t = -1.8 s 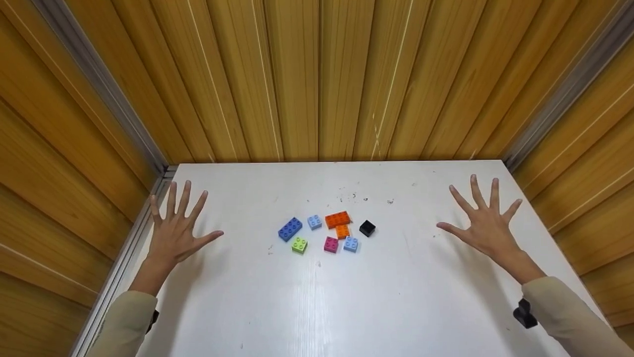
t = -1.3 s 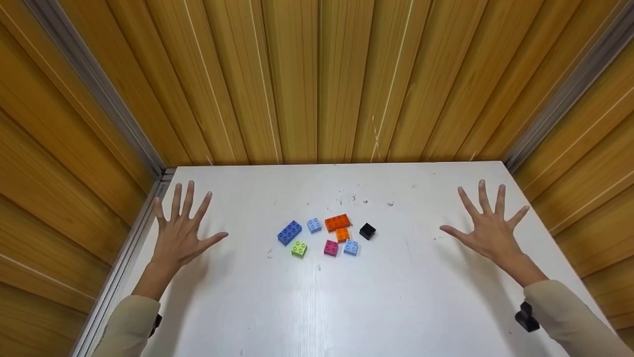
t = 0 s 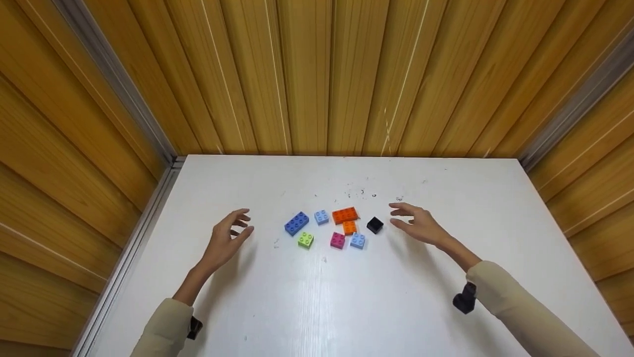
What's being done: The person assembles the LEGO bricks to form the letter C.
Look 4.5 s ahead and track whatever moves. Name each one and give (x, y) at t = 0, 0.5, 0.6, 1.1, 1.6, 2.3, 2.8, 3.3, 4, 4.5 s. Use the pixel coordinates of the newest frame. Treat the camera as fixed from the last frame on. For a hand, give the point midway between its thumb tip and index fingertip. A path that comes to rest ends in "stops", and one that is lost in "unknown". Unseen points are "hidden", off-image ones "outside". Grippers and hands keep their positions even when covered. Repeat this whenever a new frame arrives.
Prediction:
long blue LEGO brick: (296, 223) (296, 223) (296, 223) (298, 221) (297, 223) (314, 235) (338, 265) (344, 272) stops
left hand: (256, 222) (284, 232) (288, 232) (296, 231) (296, 230) (311, 241) (334, 270) (343, 276) stops
right hand: (395, 216) (338, 217) (329, 217) (311, 221) (311, 223) (326, 237) (352, 269) (362, 272) (384, 225) (379, 229)

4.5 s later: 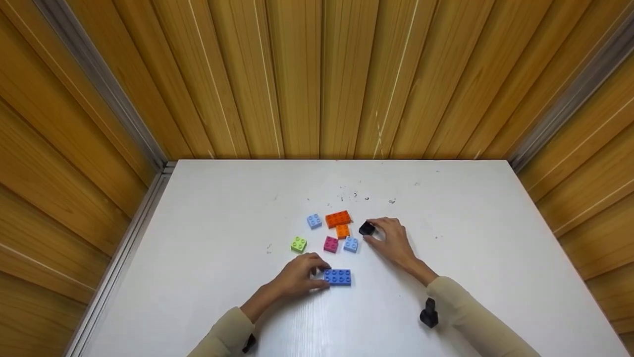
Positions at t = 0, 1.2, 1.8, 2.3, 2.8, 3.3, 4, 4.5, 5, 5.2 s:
black LEGO brick: (367, 229) (358, 271) stops
light blue LEGO brick: (314, 221) (314, 221) (314, 221) (314, 221) (314, 221) (314, 221) (318, 252) (321, 269) (325, 272) (327, 272)
left hand: (335, 281) (339, 278) (340, 278) (340, 279) (316, 224) (321, 224) (323, 253) (328, 273) (333, 275) (334, 276)
right hand: (372, 232) (360, 276) (356, 279) stops

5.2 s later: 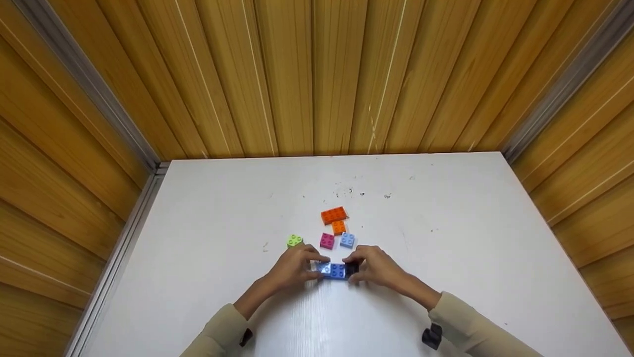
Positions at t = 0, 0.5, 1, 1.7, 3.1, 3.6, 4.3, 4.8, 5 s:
light blue LEGO brick: (348, 240) (348, 240) (348, 240) (348, 245) (317, 259) (316, 264) stops
left hand: (332, 272) (332, 273) (338, 251) (353, 246) (323, 262) (324, 267) stops

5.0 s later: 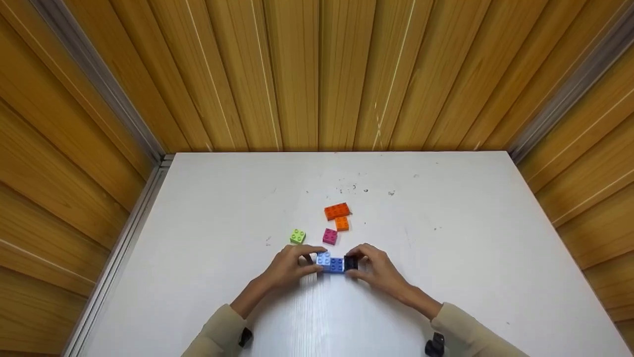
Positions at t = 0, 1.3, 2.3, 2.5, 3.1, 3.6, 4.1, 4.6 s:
lime green LEGO brick: (297, 236) (298, 236) (321, 248) (322, 251) (323, 256) stops
left hand: (330, 263) (305, 239) (327, 252) (327, 256) (328, 260) (327, 261) (326, 257) (335, 238)

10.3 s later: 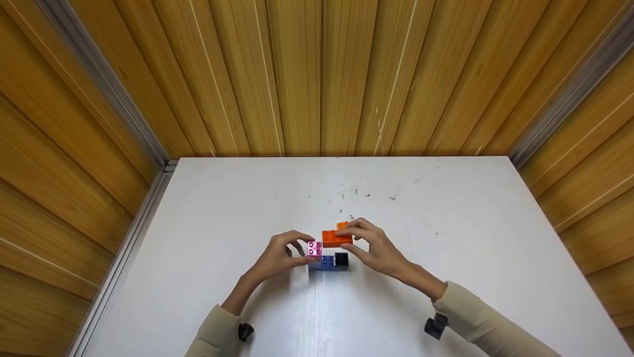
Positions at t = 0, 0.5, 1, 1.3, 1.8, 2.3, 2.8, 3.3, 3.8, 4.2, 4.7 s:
long blue LEGO brick: (327, 264) (327, 264) (327, 264) (326, 264) (327, 264) (322, 264) (306, 259) stops
black LEGO brick: (342, 260) (341, 262) (342, 263) (341, 263) (341, 263) (337, 261) (319, 256) stops
pink LEGO brick: (314, 249) (312, 249) (312, 249) (312, 249) (312, 249) (307, 249) (288, 242) stops
long orange LEGO brick: (337, 238) (328, 245) (329, 245) (329, 246) (330, 247) (325, 247) (305, 241) stops
small orange LEGO brick: (343, 226) (343, 226) (343, 226) (343, 226) (343, 226) (343, 226) (343, 226) (343, 226) (344, 231) (335, 239) (324, 247)
left hand: (320, 254) (321, 255) (320, 255) (320, 255) (321, 255) (315, 254) (299, 245) (308, 244) stops
right hand: (343, 244) (335, 252) (335, 255) (336, 255) (336, 255) (343, 247) (358, 232) (344, 227) (346, 236) (337, 244) (324, 253)

